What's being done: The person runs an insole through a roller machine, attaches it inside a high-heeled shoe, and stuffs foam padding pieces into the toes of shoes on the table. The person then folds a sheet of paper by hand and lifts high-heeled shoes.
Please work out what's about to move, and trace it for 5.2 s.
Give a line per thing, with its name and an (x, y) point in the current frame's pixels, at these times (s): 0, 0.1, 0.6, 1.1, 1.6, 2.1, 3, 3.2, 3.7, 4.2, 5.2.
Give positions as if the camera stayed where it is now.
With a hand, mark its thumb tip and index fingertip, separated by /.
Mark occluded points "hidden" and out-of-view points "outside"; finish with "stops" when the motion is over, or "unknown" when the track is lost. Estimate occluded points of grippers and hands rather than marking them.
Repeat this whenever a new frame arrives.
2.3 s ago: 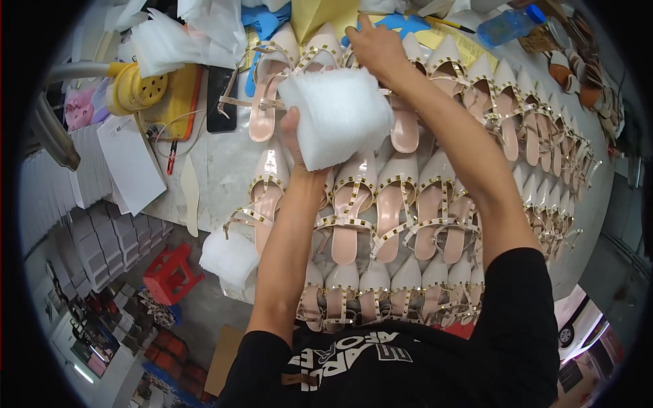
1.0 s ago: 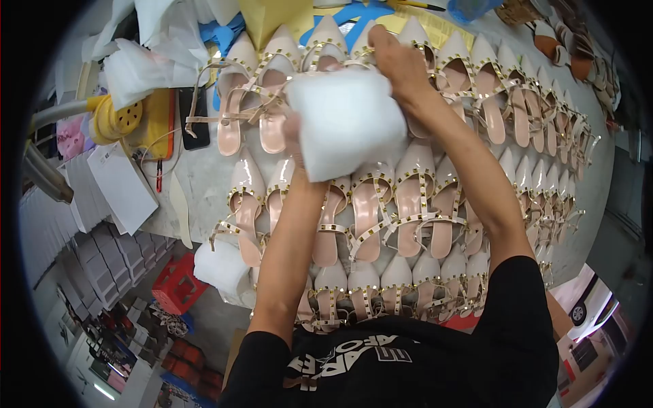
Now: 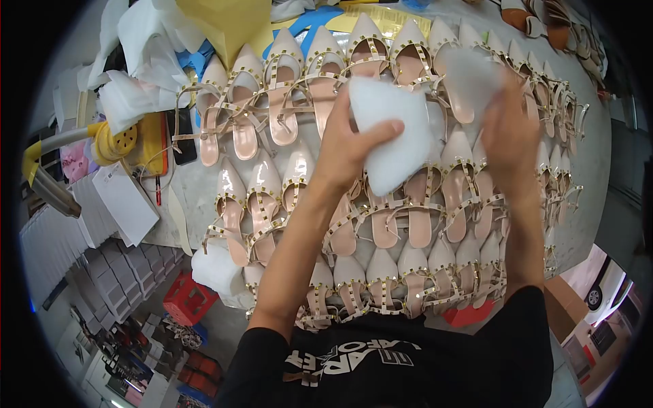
stack of white foam pads: (393, 133) (390, 102) (370, 110) (406, 152) (446, 105) (376, 91) (315, 365) outside (514, 377) (509, 235) (476, 101)
white foam pad: (471, 78) (473, 24) hidden hidden hidden hidden hidden hidden hidden hidden hidden
white foam pad: hidden hidden hidden hidden (443, 34) (413, 63) hidden hidden hidden hidden hidden
white foam pad: hidden hidden hidden hidden hidden hidden hidden hidden hidden (572, 197) (446, 51)
left hand: (397, 123)/(368, 80) (358, 87)/(369, 63) (346, 96)/(362, 68) (405, 142)/(369, 103) (437, 82)/(438, 71) (333, 81)/(368, 61) (296, 386)/(294, 313) outside/(340, 391) (519, 384)/(486, 380) (520, 239)/(488, 188) (461, 102)/(461, 63)
right hand: (481, 105)/(476, 72) (478, 39)/(467, 14) (366, 35)/(367, 28) (409, 184)/(439, 116) (456, 39)/(449, 15) (417, 57)/(410, 53) unknown

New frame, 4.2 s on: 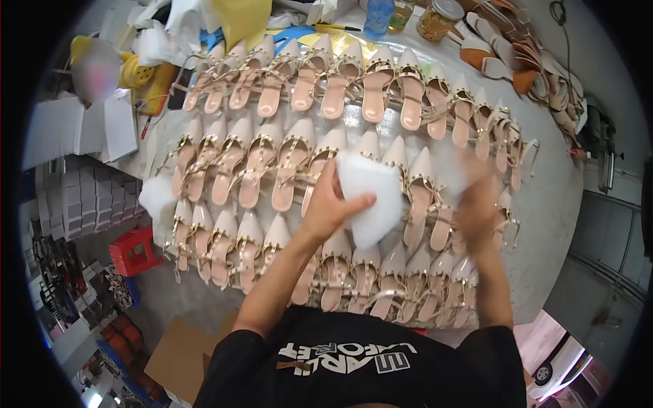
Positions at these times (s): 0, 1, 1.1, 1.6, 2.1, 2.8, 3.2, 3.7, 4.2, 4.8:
stack of white foam pads: (369, 196) (370, 93) (372, 93) (387, 110) (425, 97) (426, 128) (408, 128) (468, 132) (422, 110) (425, 139)
white foam pad: (452, 171) (379, 68) hidden hidden hidden hidden hidden hidden hidden hidden
white foam pad: hidden hidden hidden hidden hidden hidden hidden (500, 92) (442, 96) hidden
left hand: (379, 200)/(350, 147) (344, 85)/(374, 70) (352, 87)/(377, 72) (400, 122)/(368, 99) (434, 106)/(409, 84) (429, 132)/(424, 109) (435, 145)/(402, 115) (465, 138)/(452, 107) (416, 104)/(423, 90) (427, 140)/(422, 108)
right hand: (460, 187)/(450, 156) (387, 73)/(379, 61) (383, 69)/(381, 52) (409, 130)/(416, 97) (458, 114)/(454, 90) (411, 68)/(402, 51) (443, 124)/(453, 98) (504, 102)/(499, 81) (451, 95)/(440, 84) (464, 91)/(463, 69)

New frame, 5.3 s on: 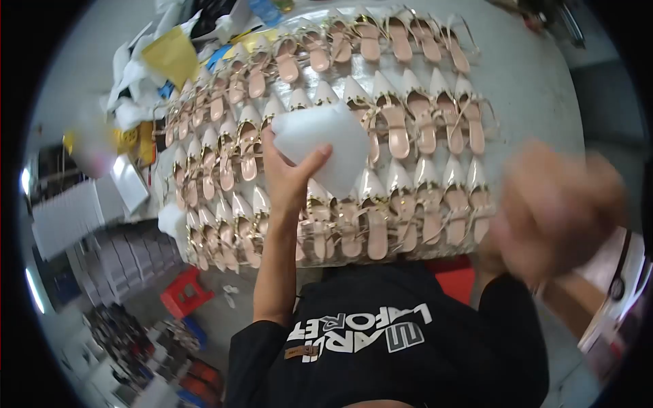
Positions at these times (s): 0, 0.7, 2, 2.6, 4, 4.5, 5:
stack of white foam pads: (324, 145) (390, 57) (409, 31) (378, 35) (421, 35) (432, 43) (448, 49)
white foam pad: hidden hidden (445, 27) (391, 25) hidden hidden hidden
left hand: (335, 146)/(302, 119) (388, 52)/(373, 47) (421, 29)/(397, 19) (367, 27)/(372, 21) (416, 28)/(420, 22) (432, 37)/(421, 28) (470, 52)/(440, 38)
right hand: (399, 215)/(415, 135) (434, 17)/outside (451, 31)/(437, 11) (396, 20)/(385, 11) (435, 31)/(424, 26) (417, 25)/(403, 15) (458, 69)/(458, 40)

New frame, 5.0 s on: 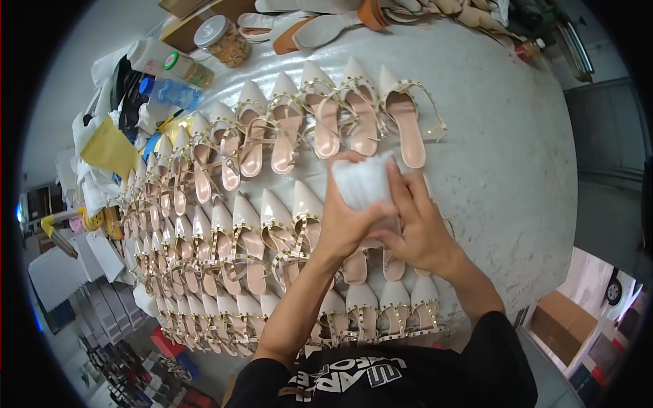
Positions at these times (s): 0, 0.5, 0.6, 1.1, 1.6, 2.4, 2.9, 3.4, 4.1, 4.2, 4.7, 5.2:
stack of white foam pads: (365, 189) (431, 176) (433, 176) (432, 175) (435, 179) (403, 306) (435, 289) (436, 290) (434, 290) (433, 292) (397, 278) (416, 287)
white foam pad: hidden (423, 112) (408, 118) (395, 104) (392, 100) hidden hidden hidden hidden hidden hidden hidden
white foam pad: hidden hidden hidden hidden hidden (434, 300) (415, 214) (410, 200) (414, 197) (413, 207) (398, 248) hidden
white foam pad: hidden hidden hidden hidden hidden hidden hidden hidden hidden hidden (427, 263) (375, 219)
left hand: (396, 203)/(361, 154) (426, 199)/(416, 149) (426, 199)/(416, 151) (421, 200)/(412, 152) (424, 202)/(413, 152) (424, 310)/(404, 259) (429, 309)/(427, 263) (428, 312)/(427, 264) (425, 312)/(427, 265) (424, 318)/(425, 271) (406, 294)/(387, 254) (411, 305)/(413, 269)
right hand: (377, 224)/(388, 162) (436, 111)/(413, 105) (424, 112)/(405, 105) (406, 100)/(402, 88) (395, 89)/(383, 68) (443, 298)/(430, 285) (424, 208)/(415, 191) (421, 192)/(411, 170) (420, 195)/(410, 170) (425, 206)/(413, 178) (427, 281)/(421, 261) (384, 215)/(378, 209)

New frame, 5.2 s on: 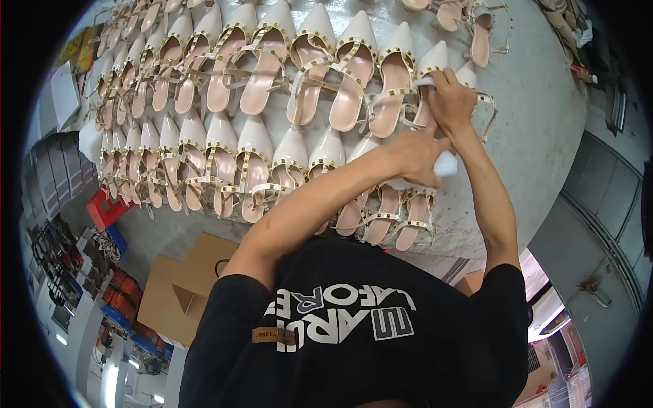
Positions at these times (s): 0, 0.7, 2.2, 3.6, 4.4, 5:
stack of white foam pads: (444, 165) (402, 121) (354, 94) (321, 82) (290, 98) (278, 86)
white foam pad: (424, 83) (458, 102) hidden hidden hidden hidden
white foam pad: hidden hidden hidden hidden (334, 93) (317, 61)
left hand: (433, 182)/(445, 147) (412, 115)/(420, 82) (359, 68)/(374, 57) (340, 70)/(339, 65) (298, 67)/(307, 68) (289, 64)/(292, 63)
right hand: (435, 83)/(434, 75) (467, 104)/(458, 93) (425, 88)/(409, 75) (361, 49)/(345, 27) (342, 102)/(328, 64) (325, 53)/(306, 46)

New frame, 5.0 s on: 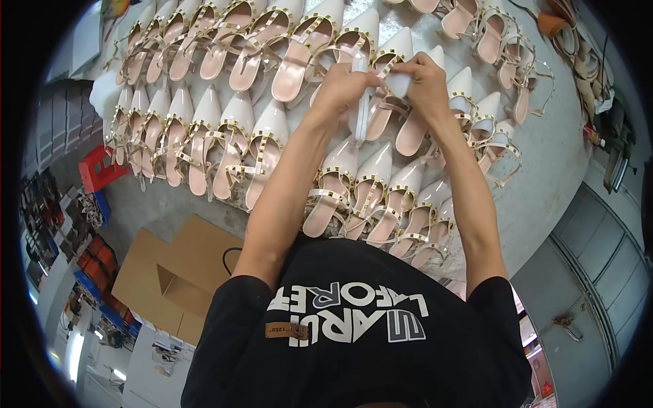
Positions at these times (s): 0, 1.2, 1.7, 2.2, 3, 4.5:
stack of white foam pads: (360, 97) (337, 105) (314, 85) hidden hidden hidden
left hand: (380, 80)/(378, 79) (339, 51)/(329, 27) (314, 47)/(328, 55) (268, 42)/(284, 33) (287, 51)/(287, 41) (102, 168)/(91, 163)
right hand: (408, 79)/(393, 67) (428, 61)/(397, 30) (361, 28)/(356, 18) (323, 96)/(296, 50) (322, 15)/(320, 2) unknown

